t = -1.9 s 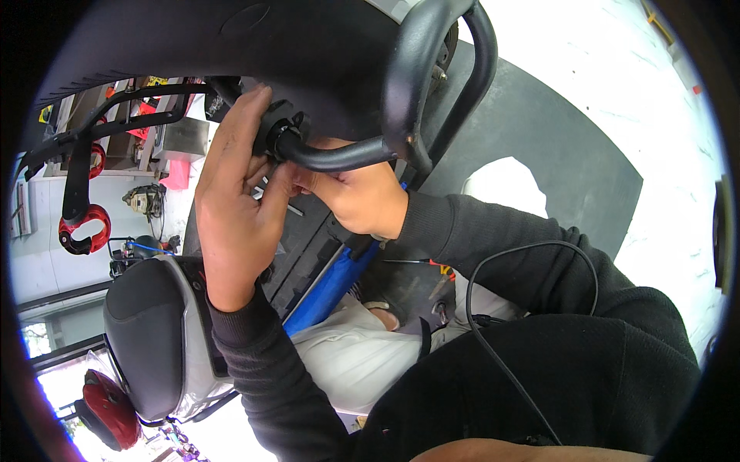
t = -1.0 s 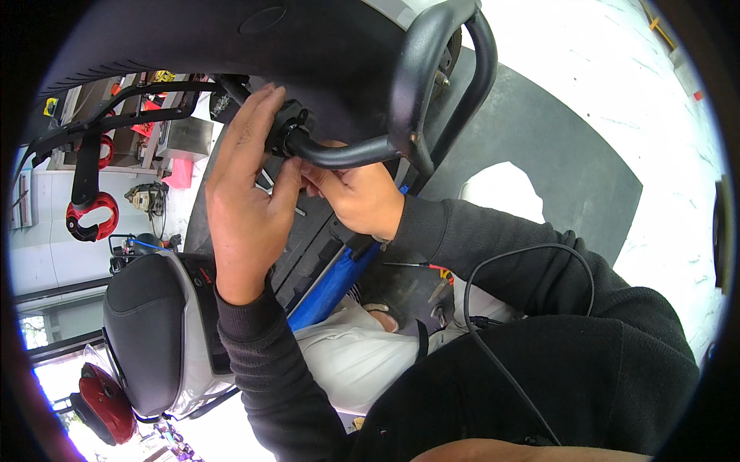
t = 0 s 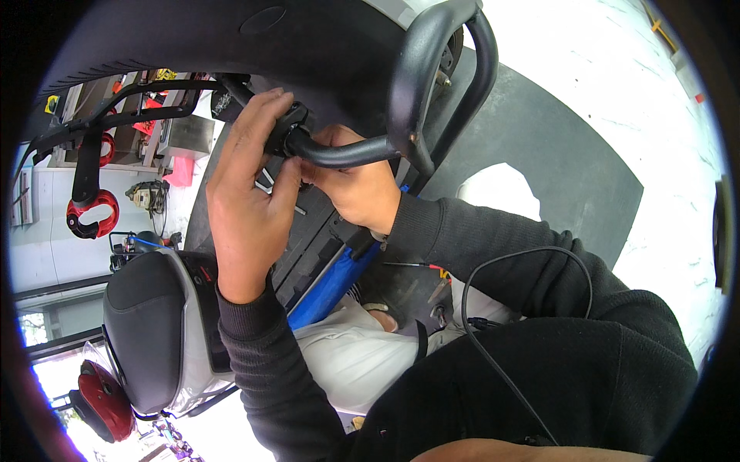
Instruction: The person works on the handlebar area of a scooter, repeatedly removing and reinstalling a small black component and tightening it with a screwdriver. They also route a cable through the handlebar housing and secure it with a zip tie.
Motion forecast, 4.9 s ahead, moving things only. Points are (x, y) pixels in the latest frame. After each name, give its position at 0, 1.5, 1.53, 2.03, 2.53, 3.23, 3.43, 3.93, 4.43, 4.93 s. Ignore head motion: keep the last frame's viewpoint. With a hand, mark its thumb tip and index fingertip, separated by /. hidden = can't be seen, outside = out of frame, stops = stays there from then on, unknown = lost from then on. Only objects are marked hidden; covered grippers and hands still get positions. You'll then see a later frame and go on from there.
left hand: (288, 164)/(287, 102) (291, 162)/(283, 100) (292, 162)/(284, 99) (290, 163)/(286, 94) (283, 161)/(287, 93) (284, 164)/(276, 99) (287, 163)/(278, 105) (277, 157)/(266, 109) (244, 126)/(258, 121) (241, 155)/(259, 126)
right hand: (300, 168)/(303, 154) (297, 170)/(308, 162) (298, 169)/(309, 161) (301, 165)/(303, 157) (298, 163)/(292, 158) (300, 167)/(294, 164) (301, 164)/(300, 156) (300, 166)/(297, 163) (308, 168)/(306, 157) (314, 160)/(313, 148)

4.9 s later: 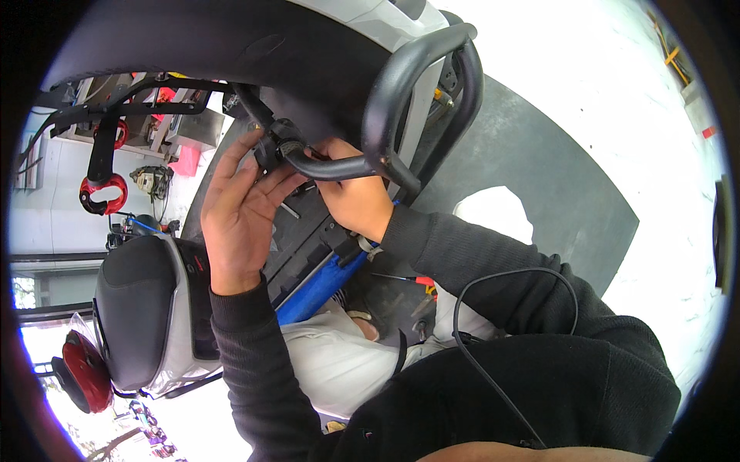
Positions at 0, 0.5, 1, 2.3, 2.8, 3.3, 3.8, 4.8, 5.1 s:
black L-shaped hex key: hidden (320, 182) (314, 188) (330, 206) (322, 211) (320, 207) (325, 213) (338, 247) (350, 257)
left hand: (242, 157)/(262, 131) (268, 143)/(282, 118) (229, 135)/(265, 117) (242, 111)/(286, 124) (243, 104)/(299, 106) (242, 99)/(298, 102) (246, 112)/(276, 111) (195, 161)/(241, 149) (205, 217)/(210, 216)
right hand: (310, 168)/(310, 157) (303, 186)/(300, 166) (301, 195)/(307, 191) (310, 211)/(314, 204) (303, 218)/(311, 210) (303, 217)/(307, 210) (307, 224)/(316, 215) (332, 264)/(340, 256) (350, 267)/(357, 260)

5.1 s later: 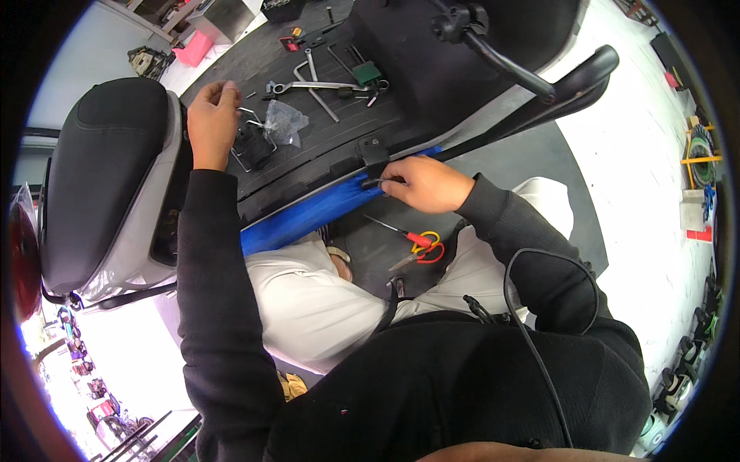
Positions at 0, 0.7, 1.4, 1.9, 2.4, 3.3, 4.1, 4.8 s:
black clamp mount: (459, 23) (459, 23) (459, 23) (459, 23) (446, 32) (487, 12) (463, 30) (465, 32)
black L-shaped hex key: (386, 180) (379, 206) hidden hidden (525, 79) hidden outside outside
small silver bolt: (251, 95) (266, 86) (299, 68) (478, 97) hidden hidden hidden hidden
left hand: (231, 82)/(233, 86) (244, 93)/(243, 93) (299, 71)/(303, 58) (460, 123)/(455, 107) (460, 59)/(441, 30) (497, 24)/(491, 17) (436, 10)/(454, 27) (440, 24)/(460, 29)
right hand: (386, 190)/(389, 187) (397, 213)/(394, 210) (382, 178)/(373, 171) (485, 105)/(480, 80) (523, 81)/(514, 64) (578, 45)/(567, 19) (465, 3)/outside (458, 7)/outside

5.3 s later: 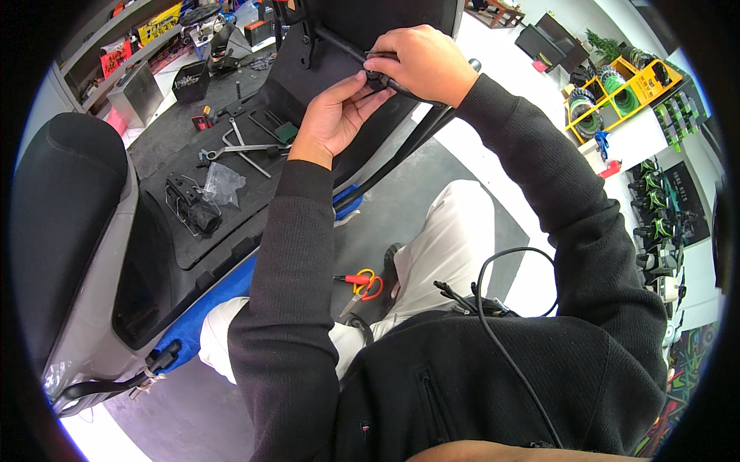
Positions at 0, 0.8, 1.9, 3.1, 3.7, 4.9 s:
black L-shaped hex key: (380, 53) (382, 60) (409, 34) (383, 26) (384, 29) (384, 36)
right hand: (371, 63)/(377, 55) (377, 66)/(376, 56) (428, 25)/(393, 15) (377, 45)/(369, 37) (378, 49)/(369, 45) (364, 60)/(375, 57)

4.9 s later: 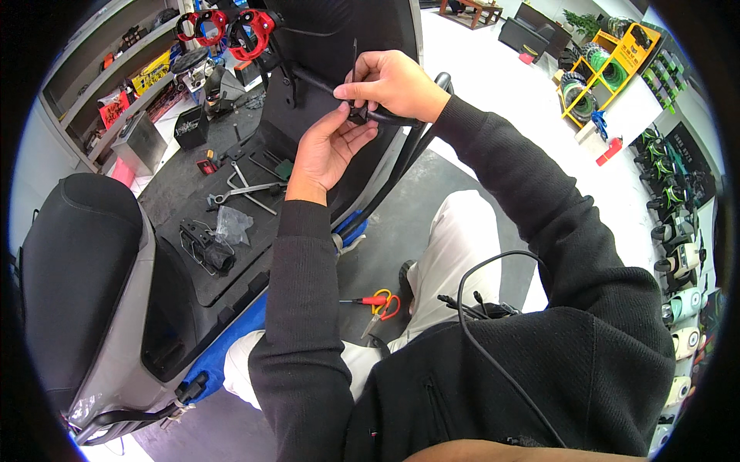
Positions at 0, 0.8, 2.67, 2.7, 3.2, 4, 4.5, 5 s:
black L-shaped hex key: (354, 67) (352, 62) (360, 59) (362, 58) (383, 60) (380, 54) (383, 59) (348, 69)
right hand: (339, 94)/(350, 89) (340, 85)/(355, 84) (348, 87)/(356, 84) (347, 85)/(358, 83) (366, 72)/(358, 77) (361, 67)/(364, 73) (364, 71)/(358, 76) (343, 92)/(348, 90)

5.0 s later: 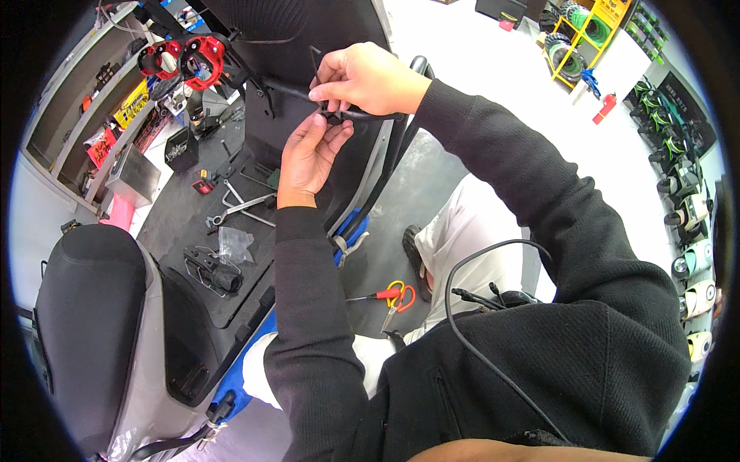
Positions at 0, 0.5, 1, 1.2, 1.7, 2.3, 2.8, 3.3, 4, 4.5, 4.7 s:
black L-shaped hex key: (317, 70) (315, 65) (320, 64) (317, 68) (320, 62) (323, 63) (330, 62) (330, 62) (322, 69) stops
left hand: (315, 116)/(333, 110) (314, 114)/(334, 110) (318, 114)/(337, 110) (316, 112)/(336, 108) (317, 111)/(336, 109) (318, 111)/(336, 109) (317, 110)/(336, 109) (325, 109)/(329, 106) (331, 102)/(330, 94) stops
right hand: (316, 95)/(322, 92) (316, 94)/(313, 92) (312, 96)/(325, 88) (315, 96)/(314, 92) (313, 94)/(324, 87) (313, 95)/(330, 91) (320, 93)/(316, 90) (320, 92)/(327, 88) (314, 56)/(328, 38) (322, 48)/(341, 39) (318, 52)/(329, 49)

